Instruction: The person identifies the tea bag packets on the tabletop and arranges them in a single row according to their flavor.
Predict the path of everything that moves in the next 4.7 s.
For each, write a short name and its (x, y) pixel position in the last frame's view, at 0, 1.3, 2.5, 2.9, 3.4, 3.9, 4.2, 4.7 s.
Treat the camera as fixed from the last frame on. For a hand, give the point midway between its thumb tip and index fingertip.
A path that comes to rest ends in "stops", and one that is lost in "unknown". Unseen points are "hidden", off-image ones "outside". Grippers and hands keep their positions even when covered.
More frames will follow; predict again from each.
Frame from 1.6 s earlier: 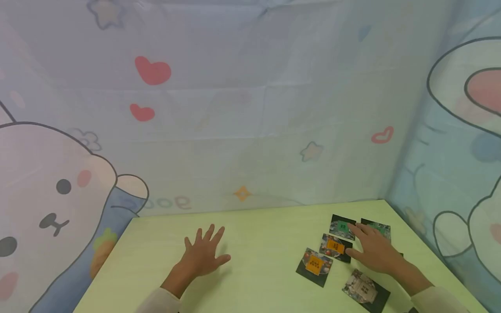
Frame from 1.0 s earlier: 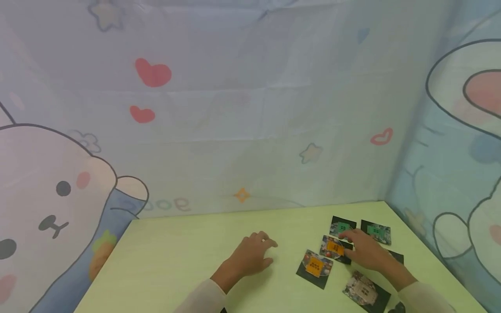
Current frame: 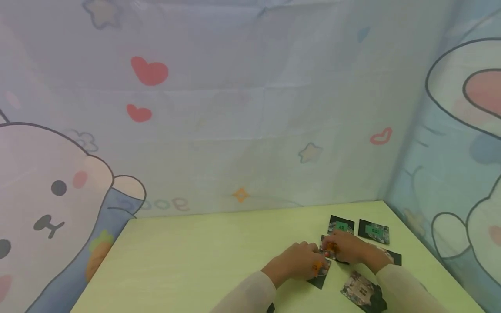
orange-label tea packet: (315, 270) (300, 266) (260, 258) (242, 256) (217, 254) (199, 254) (192, 254) (189, 253)
left hand: (317, 263) (303, 259) (265, 251) (249, 250) (224, 247) (207, 247) (200, 247) (197, 247)
right hand: (323, 247) (322, 248) (319, 247) (318, 248) (319, 247) (318, 247) (318, 247) (313, 246)

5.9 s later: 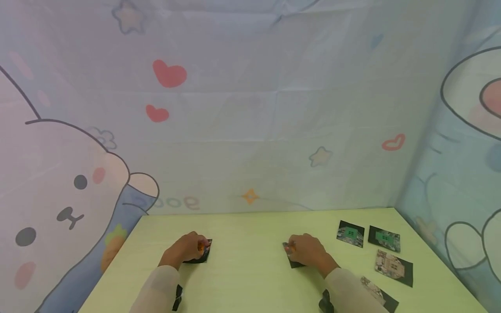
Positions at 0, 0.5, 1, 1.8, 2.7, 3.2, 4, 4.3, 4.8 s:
orange-label tea packet: (297, 254) (278, 253) (264, 253) (247, 252) (229, 251) stops
right hand: (285, 245) (268, 244) (256, 246) (240, 244) (224, 245) (231, 235) (297, 223) (322, 221) (337, 224)

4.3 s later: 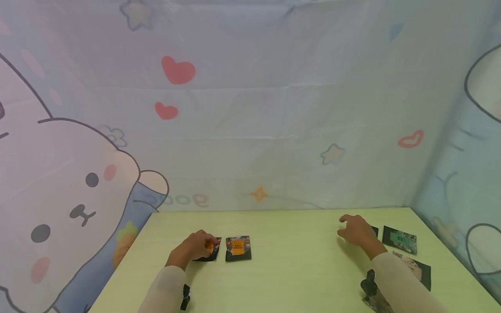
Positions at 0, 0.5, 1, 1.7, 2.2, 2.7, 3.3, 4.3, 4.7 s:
green-label tea packet: (364, 234) (364, 234) (364, 234) (356, 234) (344, 236) (335, 238) (320, 241) (295, 245) (284, 246)
right hand: (333, 221) (349, 224) (349, 226) (341, 228) (331, 230) (322, 233) (309, 235) (285, 239) (274, 240)

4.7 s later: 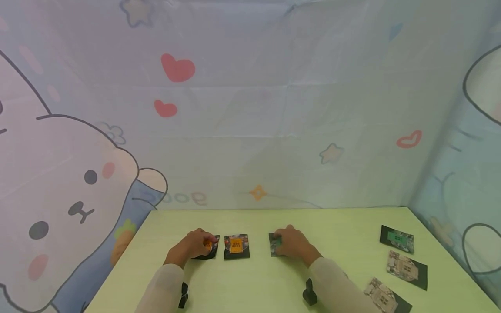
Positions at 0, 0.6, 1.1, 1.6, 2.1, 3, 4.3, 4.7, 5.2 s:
green-label tea packet: (282, 244) (269, 245) stops
green-label tea packet: (397, 239) (397, 239) (397, 239) (397, 239) (397, 239) (397, 239) (395, 240) (387, 239) (372, 239)
right hand: (272, 239) (261, 240) (259, 240) (260, 237) (285, 228) (348, 223) (377, 231) (370, 230) (356, 231)

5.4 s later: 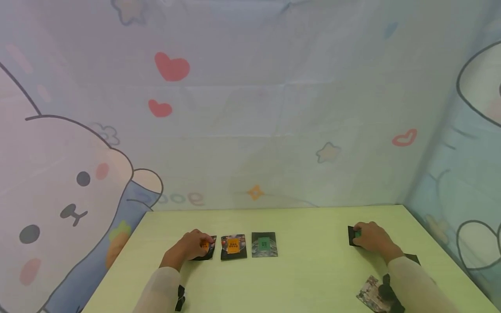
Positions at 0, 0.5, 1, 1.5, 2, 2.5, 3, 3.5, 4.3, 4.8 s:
green-label tea packet: (362, 237) (345, 238) (329, 240) (315, 241) (304, 242) (297, 244) stops
right hand: (347, 229) (330, 231) (316, 234) (303, 235) (292, 237) (286, 237) (283, 237) (293, 232) (345, 275) (367, 292)

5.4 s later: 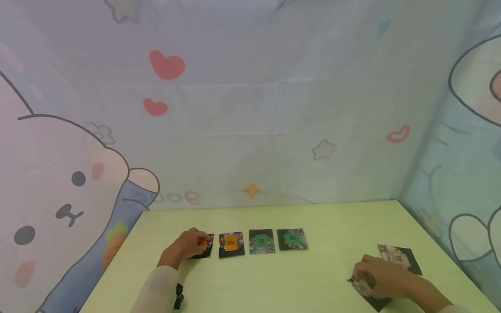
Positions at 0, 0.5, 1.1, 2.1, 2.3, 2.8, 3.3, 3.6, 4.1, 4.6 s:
beige and black tea packet: (370, 288) (354, 271) (333, 251) (322, 239) stops
right hand: (353, 280) (336, 264) (318, 243) (308, 232) (308, 232) (315, 225) (356, 237) (372, 244) (377, 248) (370, 242)

